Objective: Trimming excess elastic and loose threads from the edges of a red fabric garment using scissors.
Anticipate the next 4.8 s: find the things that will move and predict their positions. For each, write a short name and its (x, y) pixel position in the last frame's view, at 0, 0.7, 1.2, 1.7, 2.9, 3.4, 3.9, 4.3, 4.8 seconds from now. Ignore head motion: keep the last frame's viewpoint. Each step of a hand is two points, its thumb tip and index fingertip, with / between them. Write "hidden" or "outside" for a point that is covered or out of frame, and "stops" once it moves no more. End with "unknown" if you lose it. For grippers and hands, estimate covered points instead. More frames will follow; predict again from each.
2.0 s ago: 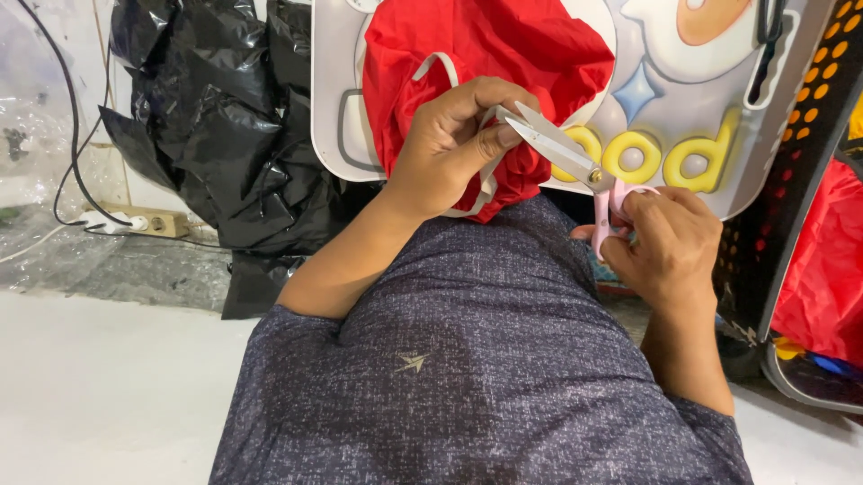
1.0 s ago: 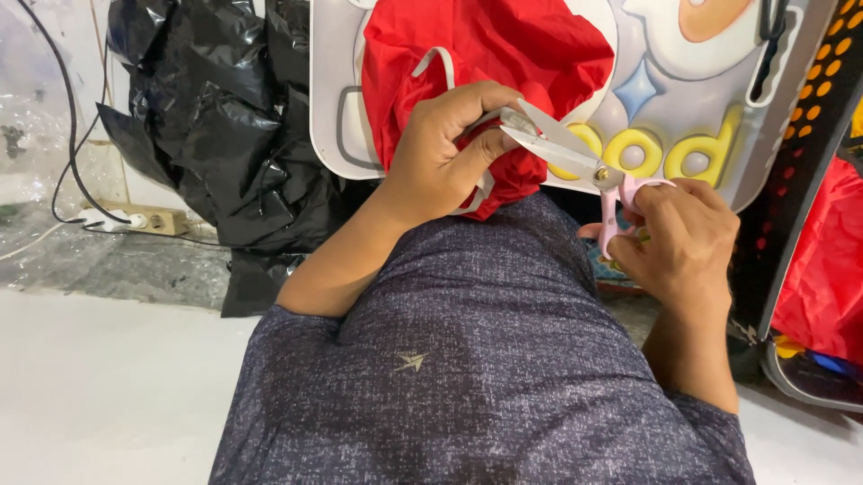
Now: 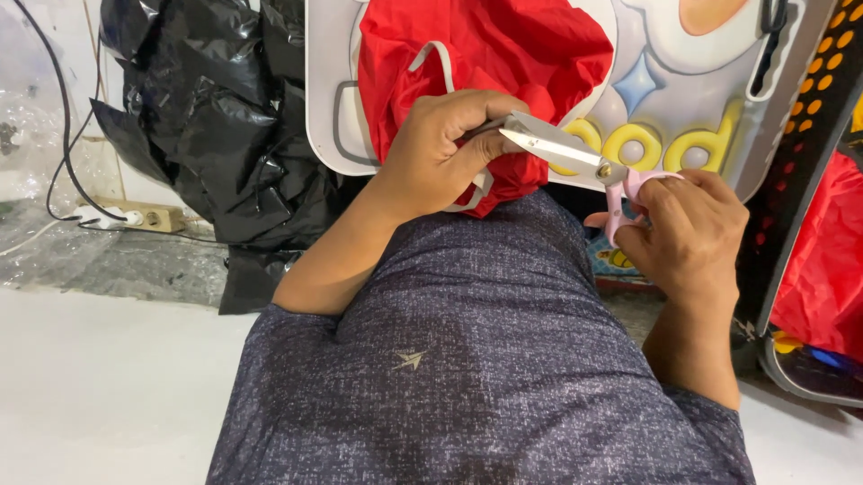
red garment with white elastic trim: (485, 70) (484, 72) (490, 71) (491, 71) (453, 128) (465, 136) (500, 63) (518, 86) (513, 109)
pink-handled scissors: (605, 171) (633, 165) (603, 174) (605, 175) (657, 98) (652, 97) (659, 94) stops
left hand: (522, 143)/(534, 123) (521, 146)/(533, 125) (520, 141)/(536, 120) (516, 141)/(531, 123) (502, 58)/(524, 27) (517, 83)/(532, 57) (541, 108)/(541, 107) (500, 103)/(492, 125) (447, 117)/(440, 126)
right hand: (587, 201)/(643, 208) (604, 197)/(653, 206) (584, 203)/(629, 206) (586, 203)/(638, 214) (666, 149)/(683, 160) (649, 159)/(684, 152) (625, 102)/(630, 127) (659, 106)/(657, 151) (720, 90)/(702, 95)

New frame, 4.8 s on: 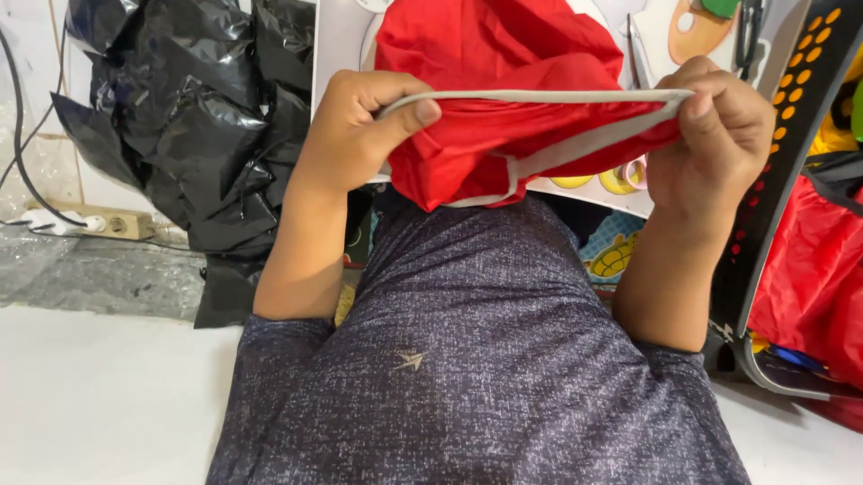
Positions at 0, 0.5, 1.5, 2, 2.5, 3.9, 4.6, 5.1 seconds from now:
red garment with white elastic trim: (502, 108) (500, 94) (514, 84) (511, 97) (513, 88) (512, 78) (515, 95) (517, 95)
left hand: (438, 112)/(430, 122) (357, 61)/(366, 106) (408, 76)/(402, 87) (387, 56)/(371, 66) (354, 39)/(367, 60) (389, 2)/(388, 22) (442, 62)/(434, 80) (488, 75)/(504, 69)
right hand: (693, 98)/(676, 102) (746, 77)/(722, 98) (659, 104)/(655, 115) (658, 101)/(668, 102) (699, 78)/(692, 73) (697, 68)/(696, 64) (707, 82)/(704, 85) (648, 71)/(671, 57)

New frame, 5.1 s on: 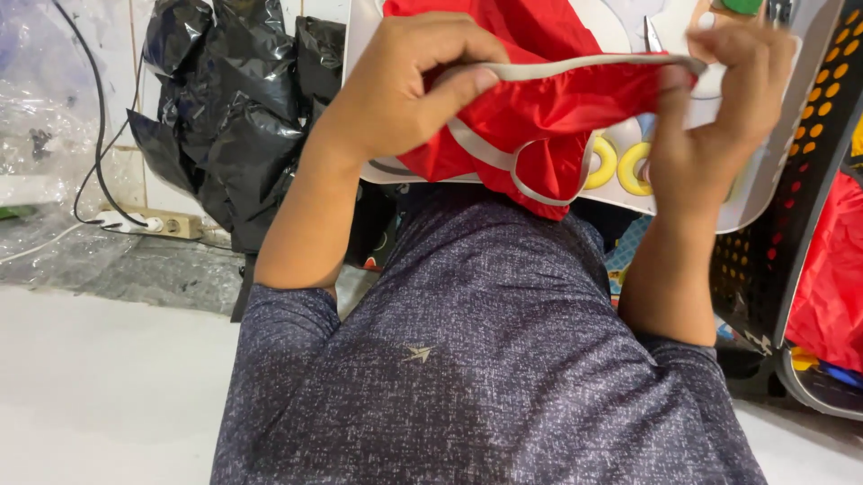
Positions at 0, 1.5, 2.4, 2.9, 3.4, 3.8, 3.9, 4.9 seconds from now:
red garment with white elastic trim: (526, 97) (518, 87) (518, 72) (516, 74) (514, 59) (499, 51) stops
pink-handled scissors: (655, 46) (655, 46) (661, 94) (711, 89) (615, 169) (551, 158) stops
left hand: (495, 78)/(509, 72) (481, 90)/(479, 77) (480, 90)/(500, 79) (500, 107)/(497, 108) (504, 113)/(504, 109) (503, 115)/(500, 107) (503, 115)/(499, 109) (495, 117)/(491, 111)
right hand: (660, 71)/(683, 56) (603, 82)/(598, 79) (655, 168)/(680, 163) (680, 176)/(692, 160) (552, 237)/(573, 205) (523, 226)/(569, 194) (522, 225)/(567, 194) (546, 204)/(574, 202)

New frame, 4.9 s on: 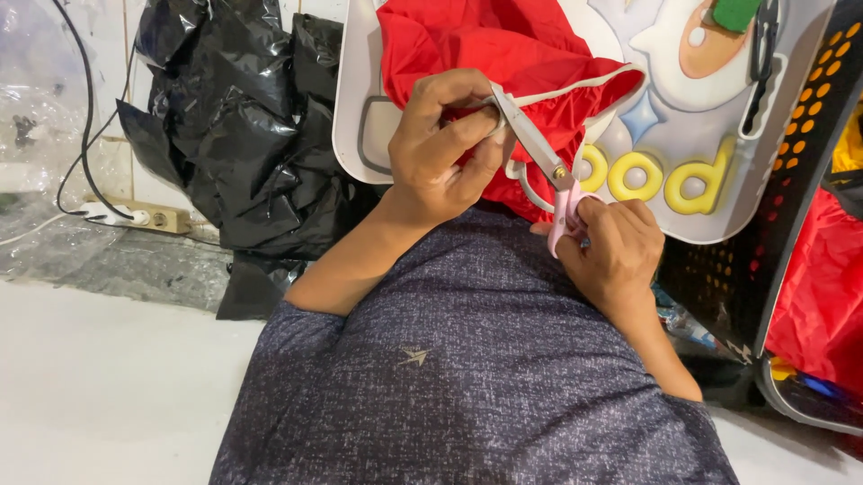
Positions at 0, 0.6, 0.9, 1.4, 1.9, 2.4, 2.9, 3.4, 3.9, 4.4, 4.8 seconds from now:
pink-handled scissors: (560, 174) (555, 186) (555, 184) (559, 179) (555, 181) (557, 181) (560, 182) (565, 173) (566, 179) (577, 176) (568, 183)
left hand: (507, 134)/(504, 127) (496, 131)/(502, 124) (494, 127)/(492, 128) (491, 123)/(494, 123) (492, 121)/(493, 130) (494, 113)/(497, 118) (497, 117)/(501, 120) (496, 118)/(501, 118) (489, 107)/(499, 124) (502, 115)/(503, 127) (494, 111)/(505, 120)
right hand: (549, 218)/(577, 217) (530, 241)/(572, 221) (534, 233)/(573, 221) (539, 218)/(576, 229) (533, 225)/(574, 220) (539, 222)/(577, 227) (532, 230)/(576, 221) (535, 227)/(574, 218) (547, 223)/(591, 222) (573, 224)/(607, 223) (556, 224)/(593, 221)

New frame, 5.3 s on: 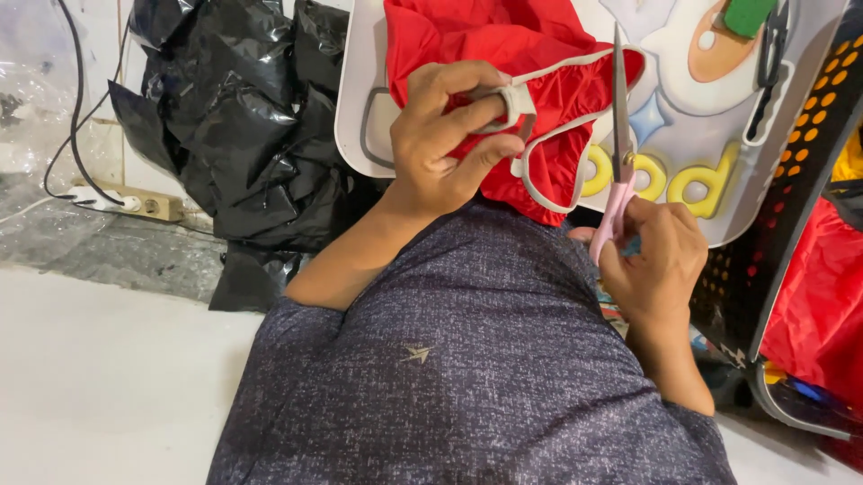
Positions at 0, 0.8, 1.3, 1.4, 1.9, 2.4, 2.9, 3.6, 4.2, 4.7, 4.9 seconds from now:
red garment with white elastic trim: (515, 65) (511, 61) (507, 68) (507, 69) (505, 70) (502, 72) (493, 79) stops
pink-handled scissors: (624, 162) (592, 174) (624, 161) (614, 162) (604, 171) (600, 181) (599, 176) (600, 172) (620, 171) (584, 174) (584, 174)
left hand: (524, 134)/(516, 115) (502, 108)/(510, 98) (494, 120)/(514, 113) (488, 124)/(500, 113) (502, 130)/(509, 125) (506, 140)/(510, 127) (502, 157)/(513, 138) (494, 149)/(508, 137) (495, 151)/(507, 135) stops
right hand: (579, 226)/(621, 217) (560, 225)/(605, 214) (589, 218)/(634, 206) (581, 219)/(626, 206) (566, 231)/(613, 208) (597, 215)/(632, 207) (604, 207)/(643, 195) (622, 199)/(645, 190) (616, 191)/(644, 198) (575, 206)/(621, 192) (581, 198)/(624, 188)

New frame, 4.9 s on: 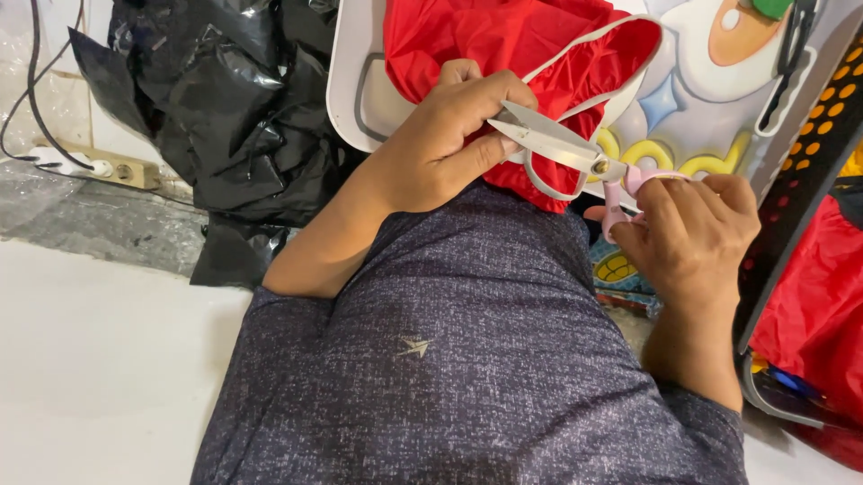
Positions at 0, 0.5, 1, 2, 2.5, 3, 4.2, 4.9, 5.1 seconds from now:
red garment with white elastic trim: (520, 57) (523, 57) (566, 58) (520, 85) (514, 83) (517, 80) (576, 71) (545, 47) (544, 49)
pink-handled scissors: (600, 166) (598, 166) (695, 84) (664, 59) (668, 51) (672, 50) (685, 60) (689, 47) (687, 49)
left hand: (516, 146)/(536, 121) (519, 145)/(536, 124) (557, 145)/(570, 136) (595, 413)/(642, 446) (572, 448)/(580, 469) (566, 467)/(546, 472) (565, 92)/(562, 92) (578, 129)/(582, 91) (571, 116)/(572, 97)
right hand: (595, 191)/(642, 184) (599, 191)/(639, 197) (585, 171)/(626, 139) (600, 110)/(613, 93) (599, 115)/(612, 95) (600, 115)/(613, 99) (578, 146)/(624, 111) (591, 121)/(628, 92) (584, 116)/(633, 94)

